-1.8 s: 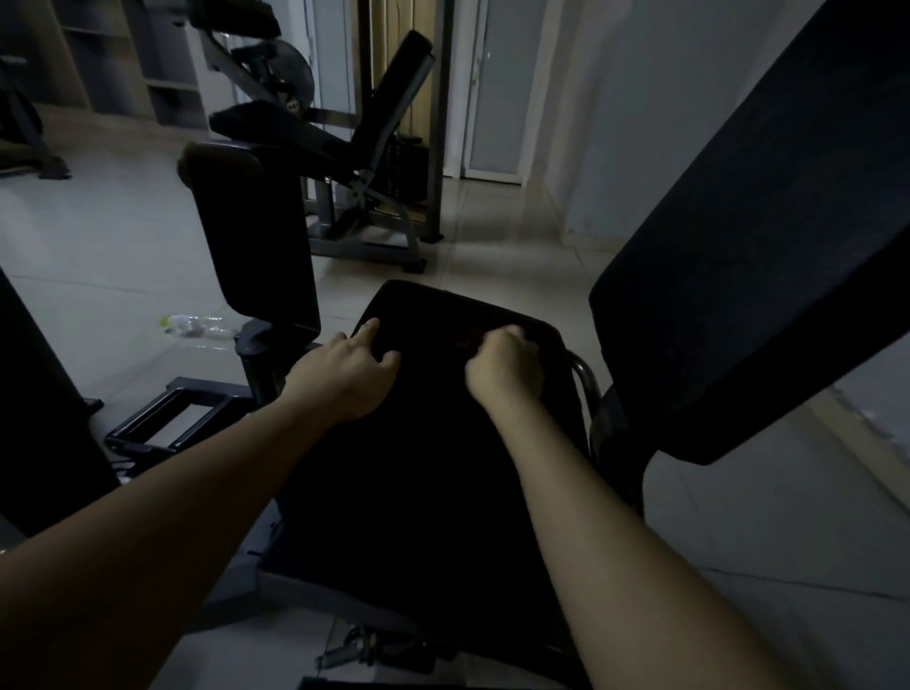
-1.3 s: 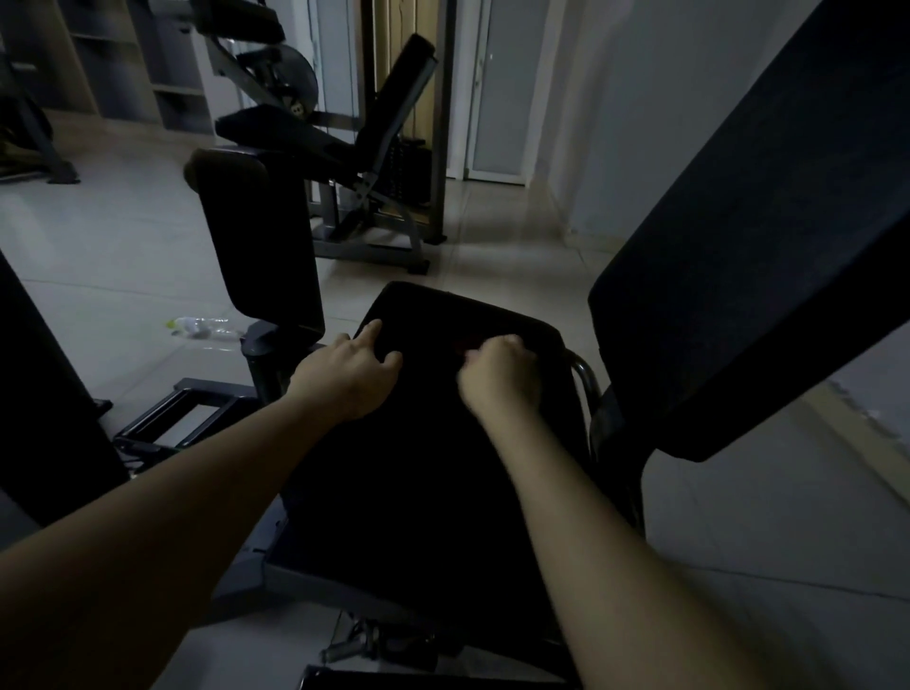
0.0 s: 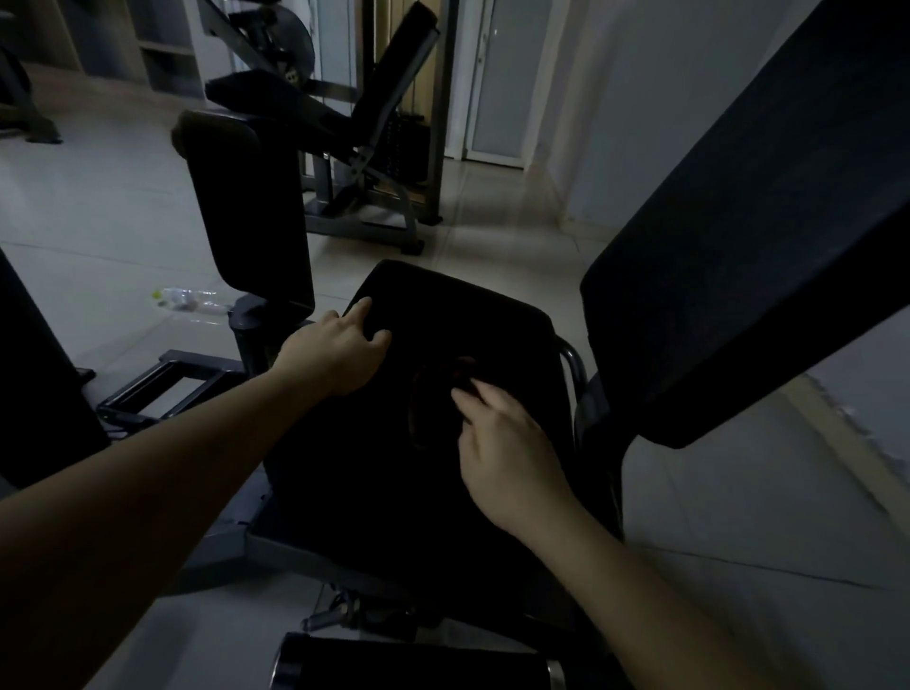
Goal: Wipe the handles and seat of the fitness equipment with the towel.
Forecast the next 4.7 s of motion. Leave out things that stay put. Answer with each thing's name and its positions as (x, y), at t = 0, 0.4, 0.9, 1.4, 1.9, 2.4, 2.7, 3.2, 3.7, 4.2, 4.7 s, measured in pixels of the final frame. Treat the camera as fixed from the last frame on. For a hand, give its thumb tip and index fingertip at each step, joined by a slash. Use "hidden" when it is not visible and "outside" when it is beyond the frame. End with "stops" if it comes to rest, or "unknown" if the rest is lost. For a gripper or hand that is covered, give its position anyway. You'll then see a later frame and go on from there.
dark red towel: (446, 400) (514, 324) (504, 333) (464, 391) (501, 368) (506, 370) (503, 437) (513, 447) (537, 510) (541, 498) (478, 495)
left hand: (386, 325)/(366, 291) (386, 325)/(368, 293) (385, 324)/(369, 292) (387, 324)/(364, 293) (385, 324)/(365, 294) (407, 399)/(375, 357) (410, 399)/(376, 352) (410, 431)/(378, 382) (408, 436)/(377, 387) (335, 497)/(258, 425) (315, 515)/(260, 430)
right hand: (463, 416)/(453, 381) (523, 339)/(530, 327) (520, 334)/(524, 333) (482, 405)/(482, 377) (505, 392)/(503, 376) (522, 382)/(521, 369) (527, 460)/(516, 428) (536, 457)/(536, 420) (562, 549)/(552, 496) (554, 548)/(542, 511) (503, 537)/(481, 501)

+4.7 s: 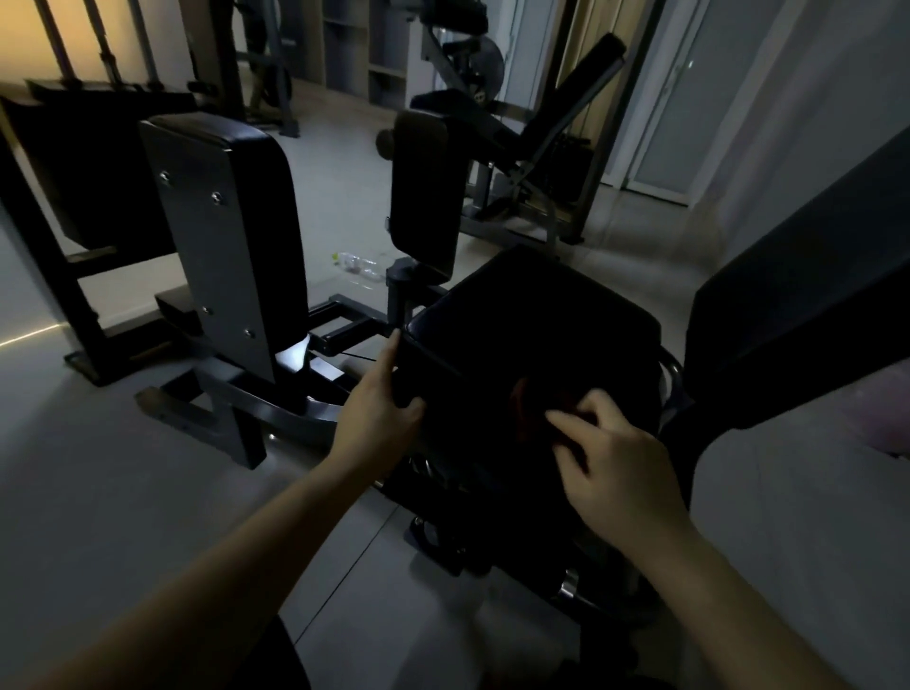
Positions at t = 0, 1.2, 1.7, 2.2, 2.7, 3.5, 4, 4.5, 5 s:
dark red towel: (543, 410) (392, 328) (475, 395) (436, 369) (444, 382) (519, 410) (527, 454) (481, 441) (490, 402)
left hand: (420, 393)/(402, 320) (385, 357)/(389, 330) (488, 425)/(481, 389) (439, 387)/(431, 359) (451, 396)/(452, 367) (534, 446)/(516, 402) (525, 465)/(529, 463) (439, 368)/(424, 376) (471, 356)/(403, 315)
right hand: (555, 447)/(545, 416) (512, 379)/(522, 348) (567, 349)/(544, 348) (563, 351)/(543, 354) (569, 348)/(546, 353) (589, 343)/(559, 363) (558, 478)/(551, 428) (502, 461)/(493, 453) (478, 437)/(476, 407)

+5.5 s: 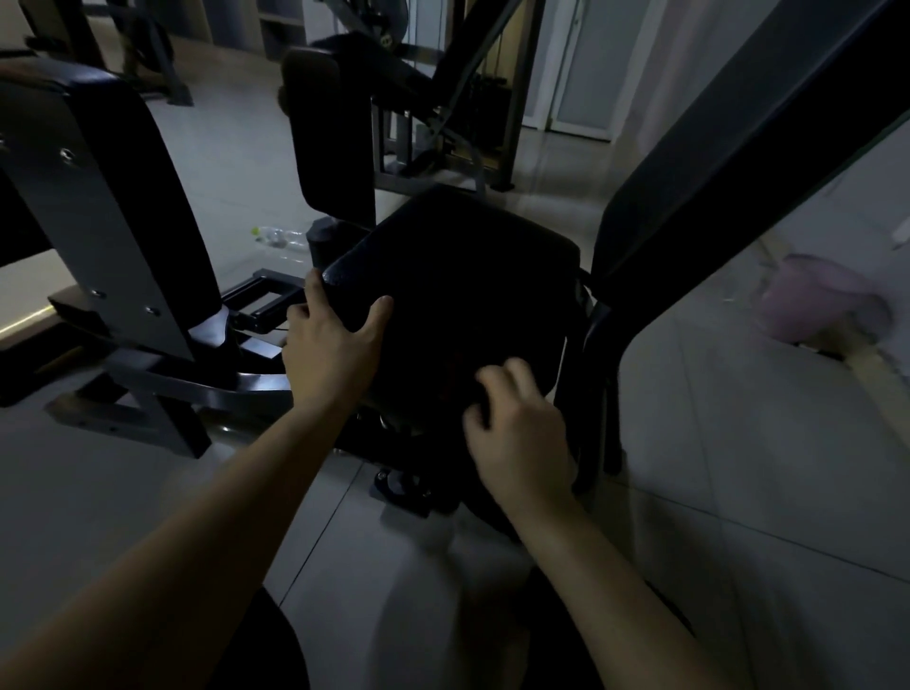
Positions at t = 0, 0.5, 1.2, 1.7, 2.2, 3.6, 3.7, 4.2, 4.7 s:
dark red towel: (486, 387) (576, 417) (567, 388) (579, 349) (574, 327) (572, 360) (571, 370) (582, 329) (577, 330)
left hand: (384, 296)/(315, 265) (384, 297)/(316, 264) (458, 326)/(443, 289) (456, 326)/(449, 297) stops
right hand: (478, 403)/(482, 380) (561, 431)/(577, 435) (552, 402)/(563, 378) (572, 365)/(567, 354) (574, 323)/(575, 331) (570, 358)/(556, 374) (569, 367)/(558, 383) (574, 337)/(571, 351) (574, 337)/(553, 329)

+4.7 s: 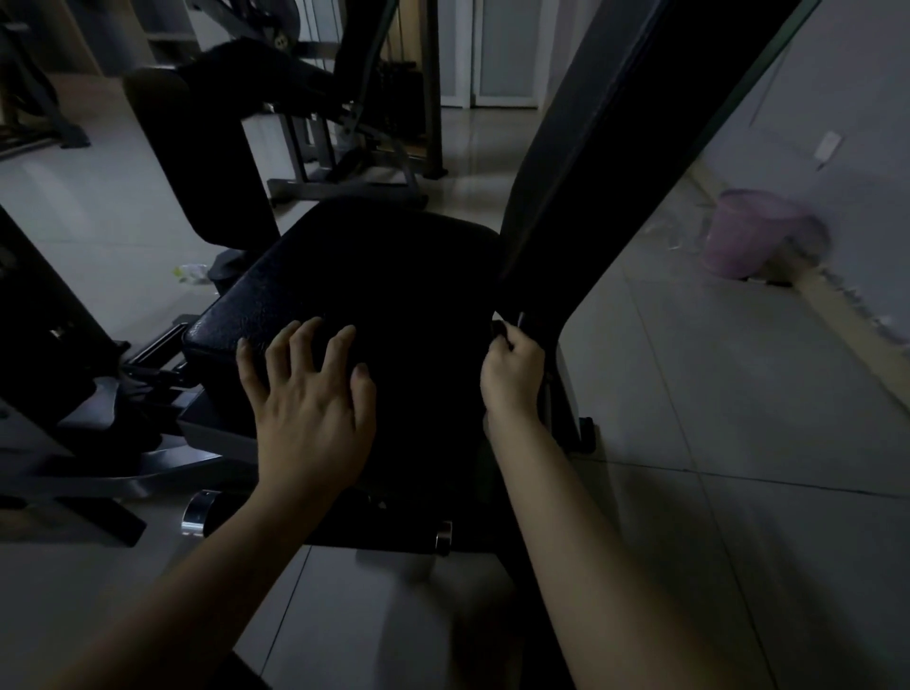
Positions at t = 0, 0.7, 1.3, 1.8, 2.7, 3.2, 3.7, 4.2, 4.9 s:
dark red towel: (502, 331) (483, 421) (207, 367) (154, 352) (209, 339) (229, 291) (237, 273) (231, 265) (268, 246)
left hand: (355, 366)/(347, 332) (357, 367)/(348, 333) (213, 367)/(268, 351) (164, 329)/(205, 338) (211, 293)/(228, 309) (238, 285)/(255, 310) (234, 281)/(259, 280) (236, 272)/(257, 267) (273, 229)/(290, 257)
right hand: (500, 340)/(476, 335) (481, 411)/(483, 377) (225, 324)/(175, 309) (299, 303)/(328, 276) (302, 309)/(331, 288) (366, 228)/(395, 222) (365, 235)/(392, 225) (368, 242)/(395, 229) (382, 224)/(397, 215)

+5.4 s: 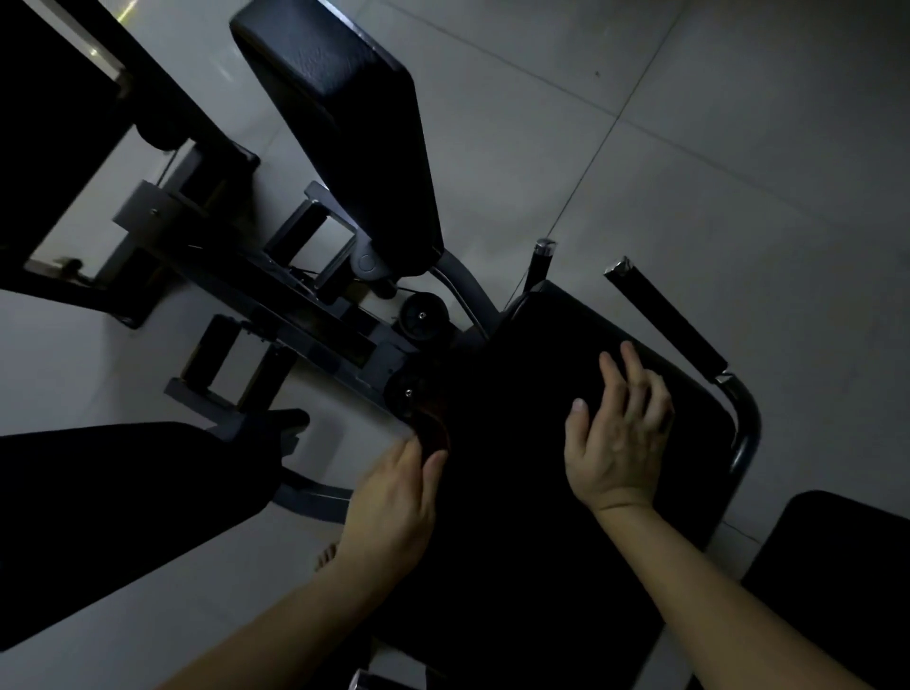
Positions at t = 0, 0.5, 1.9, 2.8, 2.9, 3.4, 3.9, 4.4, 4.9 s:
dark red towel: (428, 434) (482, 351) (576, 296) (508, 278) (522, 278) (554, 292) (704, 390) (548, 281) (717, 358)
left hand: (441, 449)/(433, 474) (490, 361)/(475, 375) (552, 273)/(565, 253) (527, 318)/(511, 308) (529, 316)/(514, 309) (535, 315)/(514, 301) (532, 316)/(510, 305) (525, 323)/(502, 318) (526, 314)/(512, 309)
right hand: (579, 400)/(607, 358) (578, 401)/(607, 358) (596, 287)/(564, 282) (519, 275)/(504, 274) (542, 281)/(530, 284) (574, 294)/(564, 306) (732, 392)/(719, 401) (537, 265)/(533, 284) (730, 378)/(716, 385)

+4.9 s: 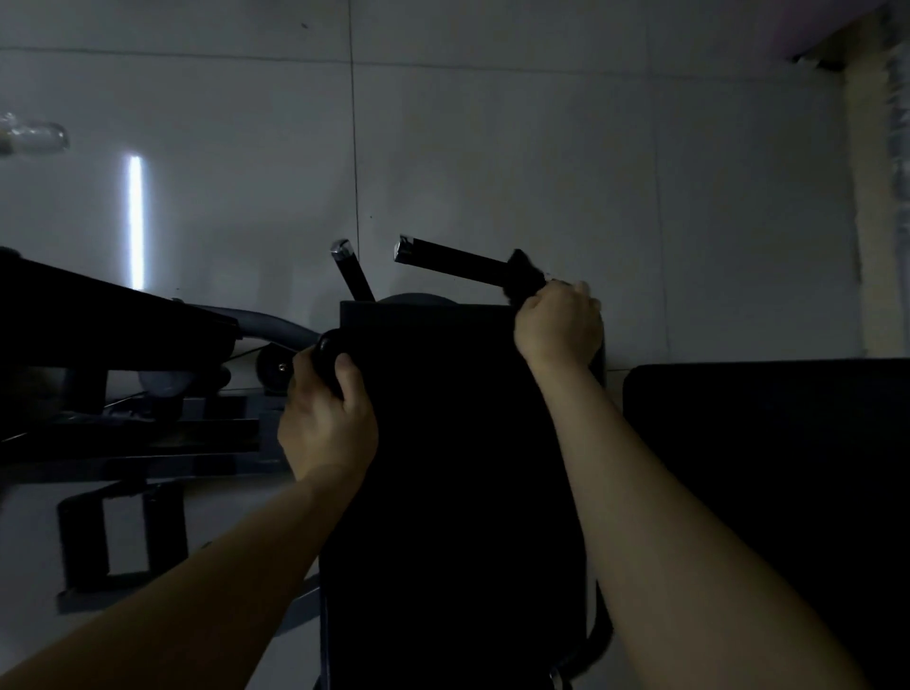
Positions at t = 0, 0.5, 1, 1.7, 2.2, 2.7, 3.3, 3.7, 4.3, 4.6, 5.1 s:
dark red towel: (528, 282) (586, 387) (398, 306) (502, 310) (471, 277) (381, 311) (474, 304) (479, 295) (557, 331) (498, 401) (731, 608)
left hand: (335, 356)/(326, 351) (335, 356)/(325, 353) (336, 357)/(326, 356) (336, 357)/(325, 352) (337, 356)/(325, 351) (341, 363)/(315, 348) (338, 359)/(324, 352) (337, 357)/(322, 353) (335, 352)/(321, 361) (344, 361)/(317, 366) (631, 509)/(642, 506)
right hand: (544, 295)/(541, 303) (591, 373)/(576, 371) (381, 298)/(393, 317) (476, 289)/(479, 301) (442, 303)/(464, 324) (281, 324)/(304, 345) (452, 292)/(463, 303) (469, 296)/(479, 317) (548, 371)/(566, 337) (492, 433)/(497, 418) outside

